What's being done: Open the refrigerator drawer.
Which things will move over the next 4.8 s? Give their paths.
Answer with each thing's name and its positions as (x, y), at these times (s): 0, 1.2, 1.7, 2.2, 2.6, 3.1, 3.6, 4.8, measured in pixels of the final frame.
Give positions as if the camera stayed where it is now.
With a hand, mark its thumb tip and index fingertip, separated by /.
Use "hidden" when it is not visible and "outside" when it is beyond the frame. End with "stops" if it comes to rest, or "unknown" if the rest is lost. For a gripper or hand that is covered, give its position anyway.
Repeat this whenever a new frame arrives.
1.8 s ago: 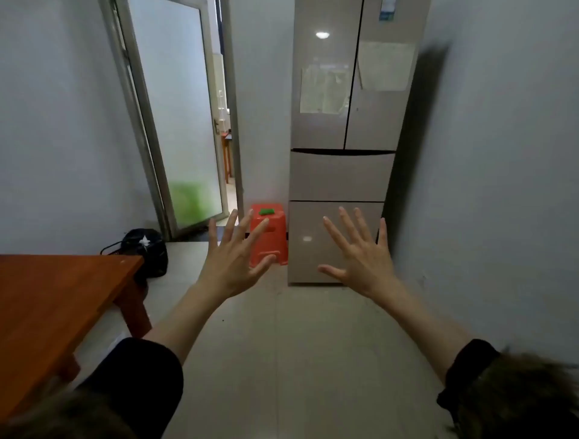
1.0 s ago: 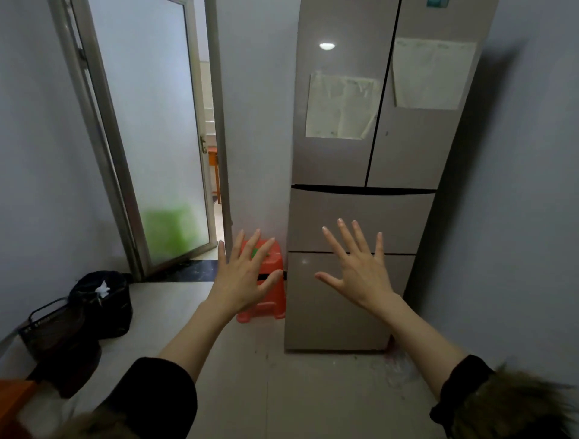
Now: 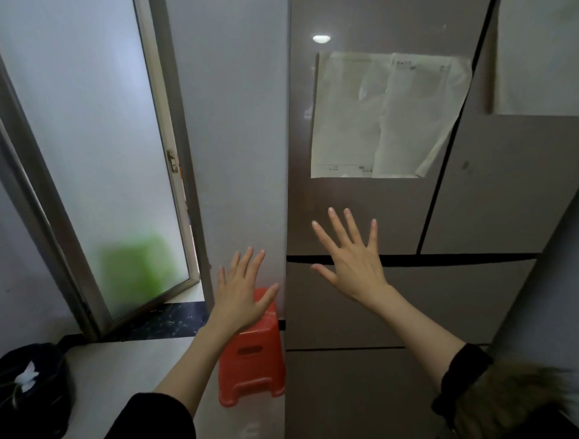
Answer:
refrigerator compartment door: (398, 303) (402, 304) (418, 333) (449, 373) (532, 421) (577, 410) outside (564, 355)
left hand: (276, 282)/(262, 247) (299, 278)/(293, 268) (337, 356)/(334, 320) outside outside outside outside (363, 306)/(351, 299)
right hand: (312, 262)/(315, 217) (314, 274)/(323, 249) (360, 337)/(358, 311) (487, 435)/(475, 396) outside outside outside (426, 314)/(425, 299)

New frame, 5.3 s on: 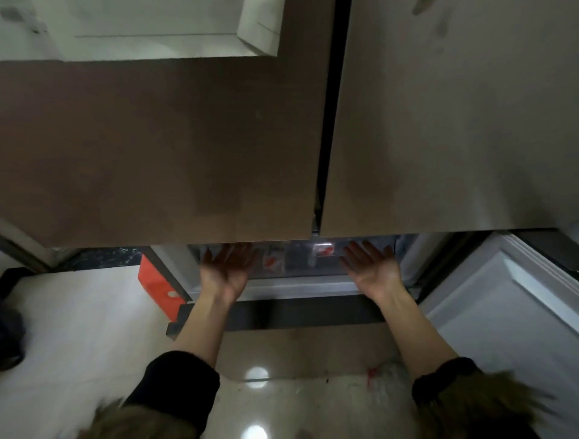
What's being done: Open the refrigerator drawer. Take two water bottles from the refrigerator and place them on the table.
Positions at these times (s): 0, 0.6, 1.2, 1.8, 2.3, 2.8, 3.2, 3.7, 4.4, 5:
clear plastic refrigerator drawer: (299, 258) (303, 260) (310, 296) (311, 345) (312, 348) (315, 325) stops
water bottle with red label: hidden hidden (239, 379) (239, 379) (239, 379) (239, 379) (263, 314) (262, 311) (275, 315) hidden
water bottle with red label: hidden hidden (368, 398) (368, 398) (368, 398) (368, 398) (347, 301) (347, 296) (353, 314) hidden
left hand: (210, 248)/(235, 243) (207, 260)/(236, 251) (189, 322)/(231, 318) (181, 375)/(232, 383) (227, 361)/(247, 364) (274, 315)/(280, 301) (280, 327)/(286, 296) (282, 335)/(287, 296) (278, 324)/(268, 277) outside
right hand: (384, 245)/(359, 240) (397, 253)/(364, 243) (404, 313)/(380, 306) (416, 363)/(396, 362) (406, 354)/(397, 378) (347, 303)/(343, 294) (336, 312)/(336, 282) (338, 315)/(340, 282) (337, 316)/(341, 276) (51, 413)/(105, 305)

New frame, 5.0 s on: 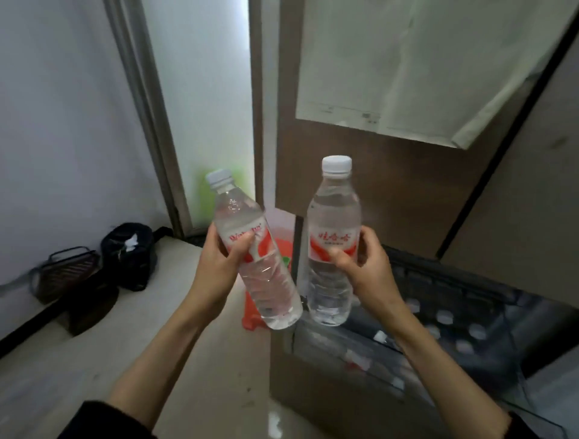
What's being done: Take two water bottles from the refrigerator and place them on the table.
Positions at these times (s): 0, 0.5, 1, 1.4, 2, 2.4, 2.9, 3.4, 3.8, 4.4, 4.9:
water bottle with red label: (255, 252) outside outside outside outside outside outside outside outside outside hidden
water bottle with red label: (333, 243) outside outside outside outside outside outside outside outside outside hidden
left hand: (257, 234)/(246, 217) outside outside outside outside outside outside outside outside outside outside
right hand: (320, 250)/(333, 227) outside outside outside outside outside outside outside outside outside outside

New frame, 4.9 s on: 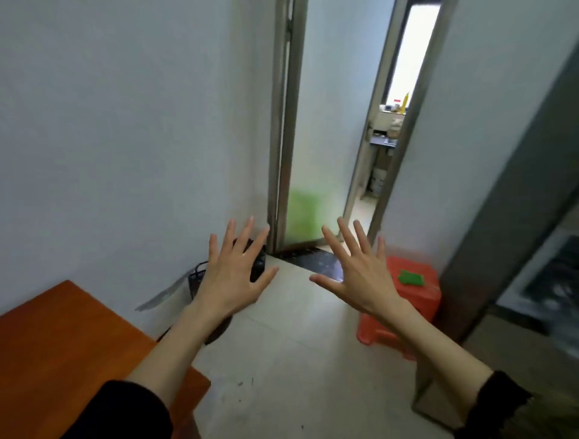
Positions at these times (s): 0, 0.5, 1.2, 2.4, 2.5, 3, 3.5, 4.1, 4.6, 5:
left hand: (275, 264)/(264, 221) (530, 324)/(525, 278) outside outside outside outside outside outside outside outside
right hand: (311, 274)/(326, 222) outside outside outside outside outside outside outside outside outside

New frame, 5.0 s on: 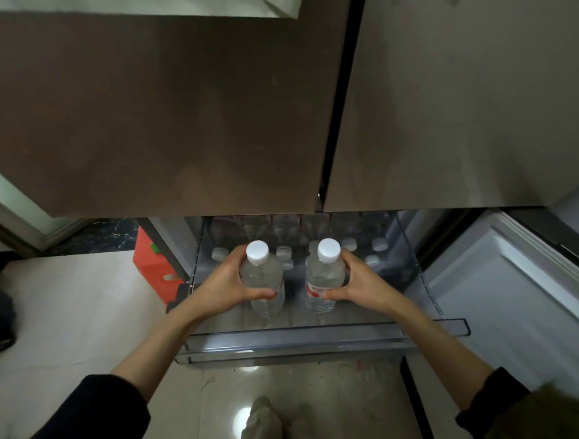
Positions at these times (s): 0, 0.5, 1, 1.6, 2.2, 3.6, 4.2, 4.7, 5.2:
water bottle with red label: (262, 279) (267, 280) (254, 279) outside hidden hidden hidden hidden hidden
water bottle with red label: (325, 275) (324, 278) (340, 282) outside hidden hidden hidden hidden hidden
left hand: (276, 294)/(265, 246) (270, 299)/(268, 257) (279, 320)/(250, 252) unknown
right hand: (316, 295)/(321, 252) (310, 298)/(319, 261) (322, 313)/(335, 256) outside unknown

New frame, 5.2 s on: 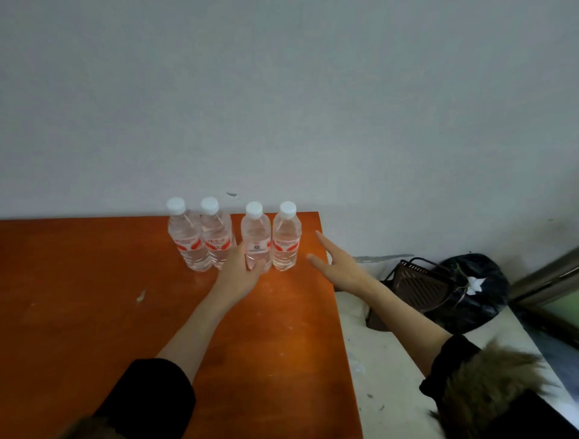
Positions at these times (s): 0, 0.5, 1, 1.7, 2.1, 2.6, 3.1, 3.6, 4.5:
left hand: (269, 255)/(260, 230) (453, 265)/(469, 185) unknown
right hand: (303, 251)/(315, 227) (498, 289)/(548, 203) unknown

